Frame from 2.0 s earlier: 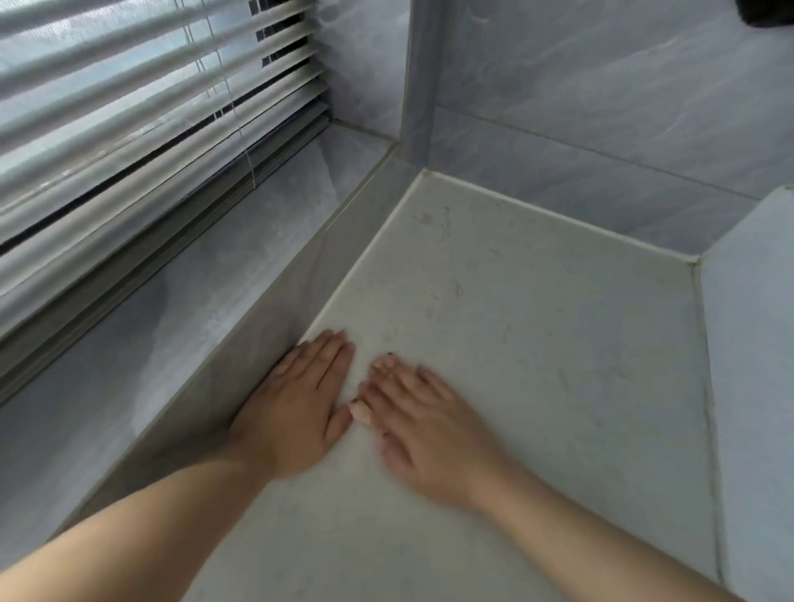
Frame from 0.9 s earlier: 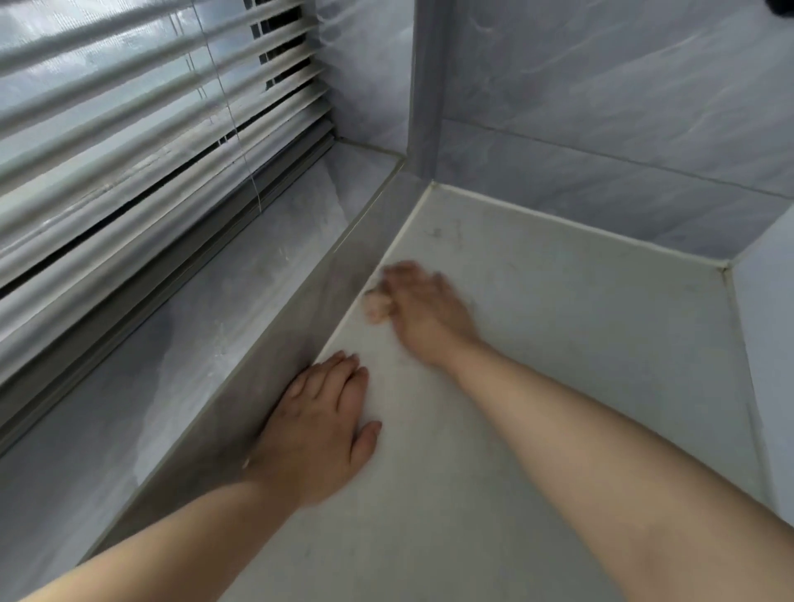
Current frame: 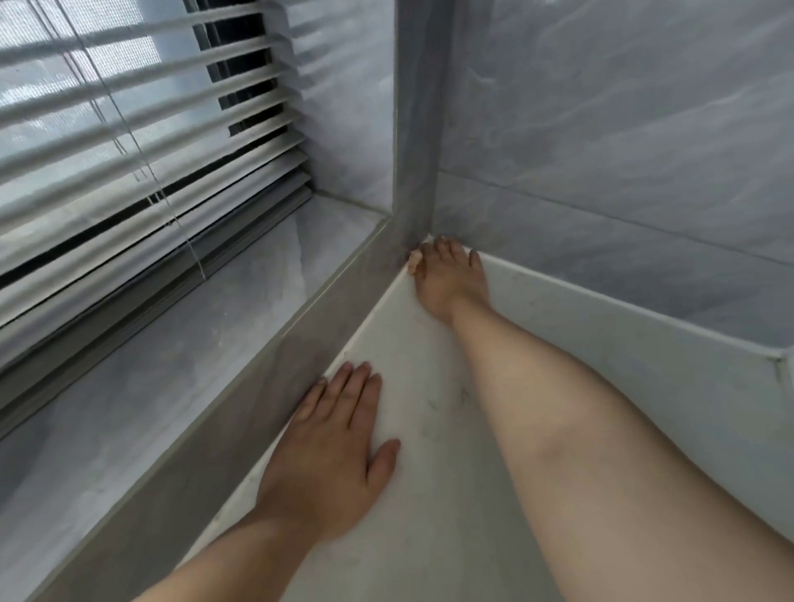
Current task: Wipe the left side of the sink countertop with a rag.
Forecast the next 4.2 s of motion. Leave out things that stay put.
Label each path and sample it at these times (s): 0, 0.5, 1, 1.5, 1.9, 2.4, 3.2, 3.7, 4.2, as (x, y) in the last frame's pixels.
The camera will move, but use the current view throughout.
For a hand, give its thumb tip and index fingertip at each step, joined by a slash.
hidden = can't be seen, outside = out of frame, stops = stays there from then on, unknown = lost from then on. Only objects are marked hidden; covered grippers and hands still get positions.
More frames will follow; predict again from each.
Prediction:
pink patterned rag: (417, 261) (701, 357) (411, 315) (626, 366) (433, 362) (501, 402) outside outside hidden
left hand: (387, 438)/(363, 391) (386, 436)/(362, 388) (393, 442)/(375, 360) (391, 442)/(376, 362) (387, 434)/(371, 369) (364, 426)/(353, 391) outside/(440, 549) outside unknown
right hand: (421, 258)/(425, 240) (713, 366)/(729, 360) (425, 312)/(430, 285) (613, 365)/(632, 356) (463, 370)/(457, 335) (522, 418)/(530, 385) outside outside unknown

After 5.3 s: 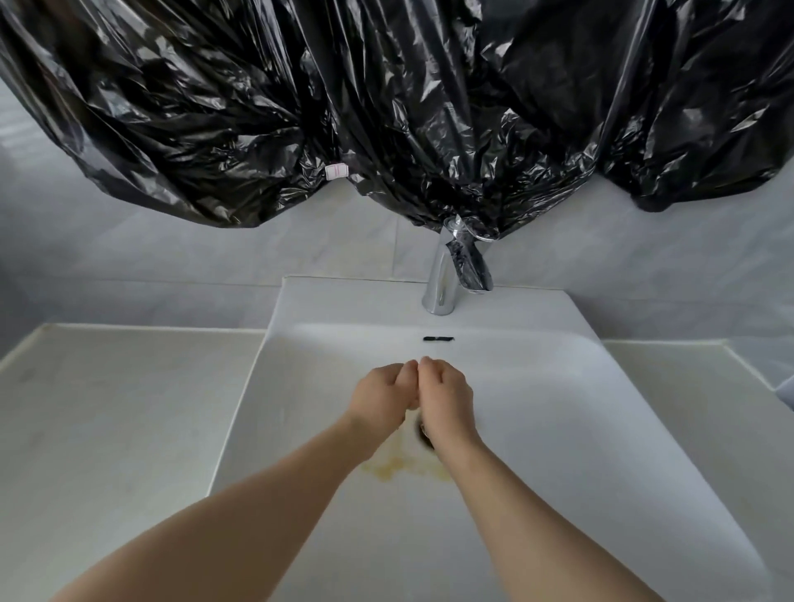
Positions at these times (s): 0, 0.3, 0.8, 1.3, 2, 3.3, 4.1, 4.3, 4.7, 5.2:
pink patterned rag: (413, 400) (377, 374) (368, 370) (359, 320) (347, 307) (396, 319) (521, 317) (556, 323) (567, 328) (526, 317)
left hand: (410, 367)/(410, 392) (378, 359)/(365, 342) (342, 324)/(346, 330) (307, 298)/(306, 272) (289, 336)/(282, 319) (288, 331)/(276, 321) (439, 344)/(420, 293) (440, 347)/(421, 292) stops
right hand: (421, 360)/(413, 382) (382, 371)/(383, 377) (364, 335)/(375, 360) (375, 279)/(376, 266) (324, 294)/(322, 274) (370, 314)/(373, 304) (493, 298)/(489, 273) (518, 319)/(534, 290) (538, 317)/(551, 288) (503, 297)/(497, 278)

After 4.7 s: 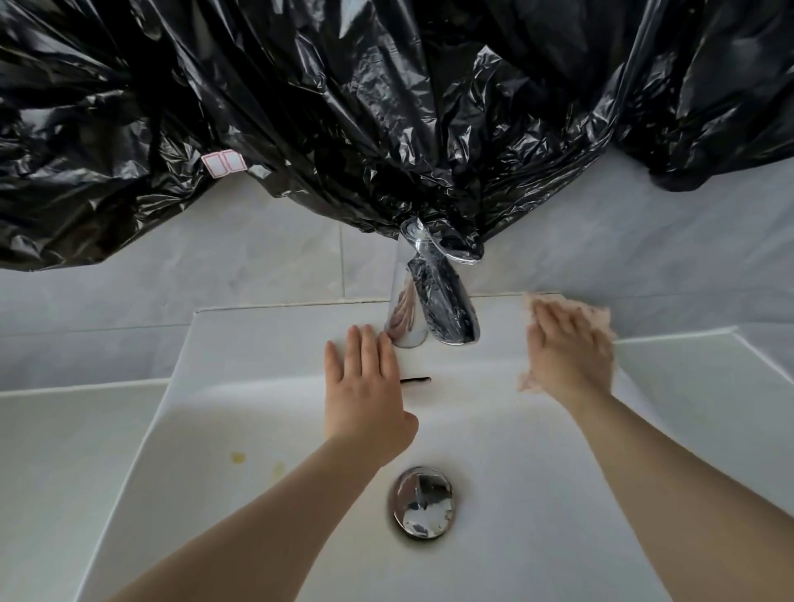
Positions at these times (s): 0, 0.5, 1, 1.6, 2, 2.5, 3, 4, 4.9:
pink patterned rag: (568, 344) (518, 335) (546, 340) (578, 357) (577, 346) (586, 333) (602, 347) (632, 437) (675, 466)
left hand: (406, 393)/(381, 320) (411, 395)/(384, 322) (524, 388)/(483, 362) (541, 342)/(532, 325) (573, 325)/(564, 309) (586, 327)/(566, 303) (589, 329)/(565, 303) (583, 331)/(564, 302) (632, 366)/(590, 329)
right hand: (532, 332)/(544, 294) (486, 313)/(477, 286) (535, 312)/(537, 287) (592, 306)/(570, 319) (582, 313)/(554, 321) (584, 331)/(554, 326) (588, 328)/(564, 341) (602, 390)/(580, 386) (686, 423)/(608, 407)

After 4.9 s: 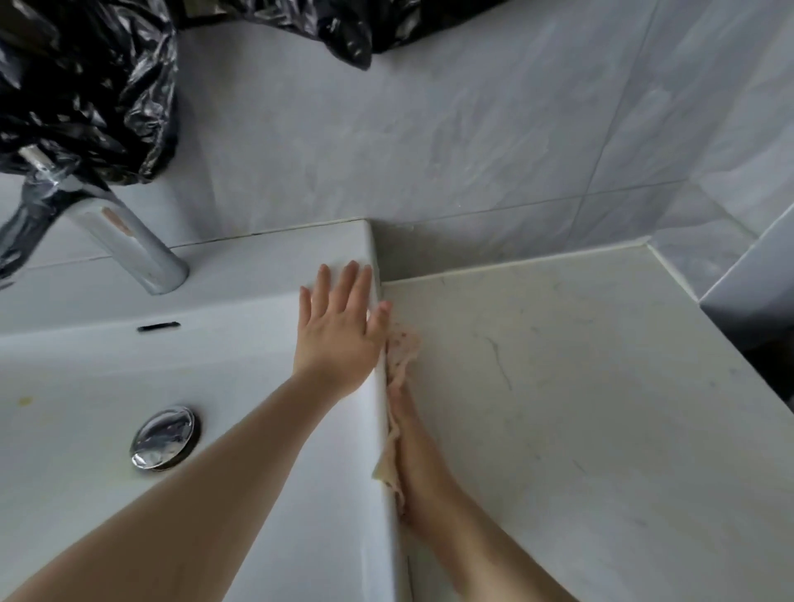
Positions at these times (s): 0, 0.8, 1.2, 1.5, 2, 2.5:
pink patterned rag: (395, 403) (399, 375) (400, 328) (388, 357) (388, 373) (388, 488)
left hand: (381, 297)/(364, 258) (377, 306)/(363, 266) (379, 358)/(373, 314) (378, 351)/(373, 314) (373, 355)/(378, 322) (370, 384)/(373, 346)
right hand: (388, 358)/(357, 343) (387, 380)/(368, 357) (395, 339)/(389, 349) (381, 315)/(373, 330) (383, 346)/(377, 337) (386, 417)/(357, 390)

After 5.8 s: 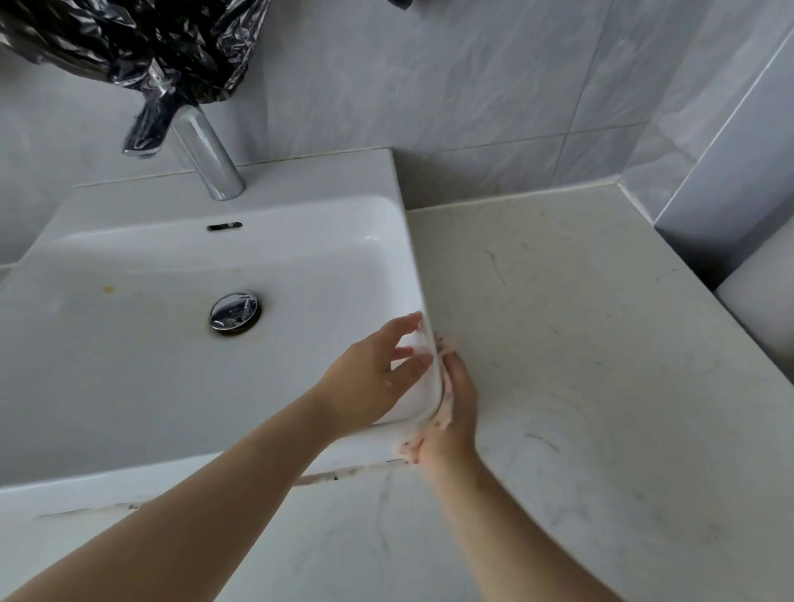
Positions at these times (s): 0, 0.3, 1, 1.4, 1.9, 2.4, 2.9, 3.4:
pink patterned rag: hidden (422, 415) (373, 454) (423, 430) (389, 448) (399, 440) (408, 429) (433, 404)
left hand: (426, 358)/(428, 318) (375, 403)/(349, 425) (296, 435)/(318, 428) (305, 430)/(311, 431) (309, 424)/(304, 436) (285, 439)/(317, 421) (244, 444)/(274, 437) (260, 433)/(264, 447)

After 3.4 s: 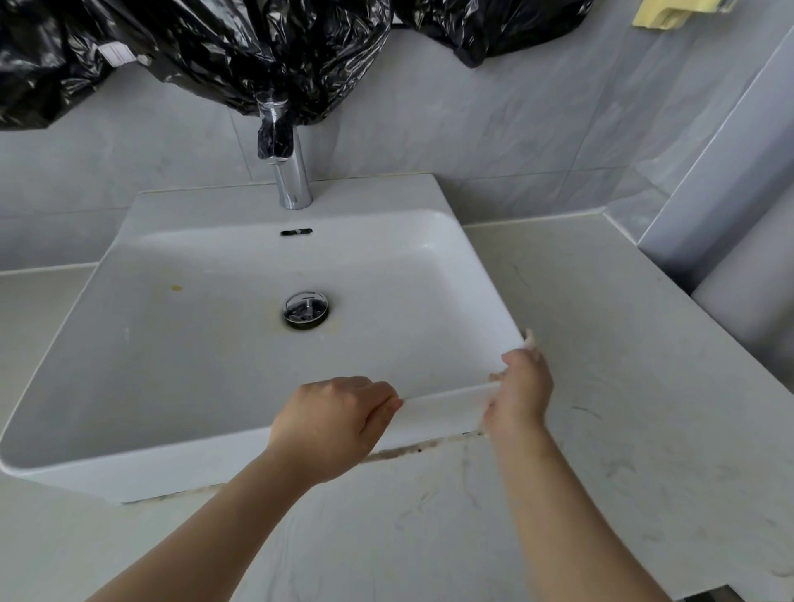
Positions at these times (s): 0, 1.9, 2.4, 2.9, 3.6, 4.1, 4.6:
pink patterned rag: (511, 376) (517, 394) (450, 414) (367, 439) (279, 455) (292, 454) (174, 484)
left hand: (391, 392)/(383, 411) (317, 406)/(342, 406) (315, 407)/(340, 408) (252, 419)/(286, 421) (150, 444)/(175, 456) (104, 452)/(135, 459) (52, 460)/(88, 456)
right hand: (503, 351)/(511, 334) (518, 354)/(564, 361) unknown

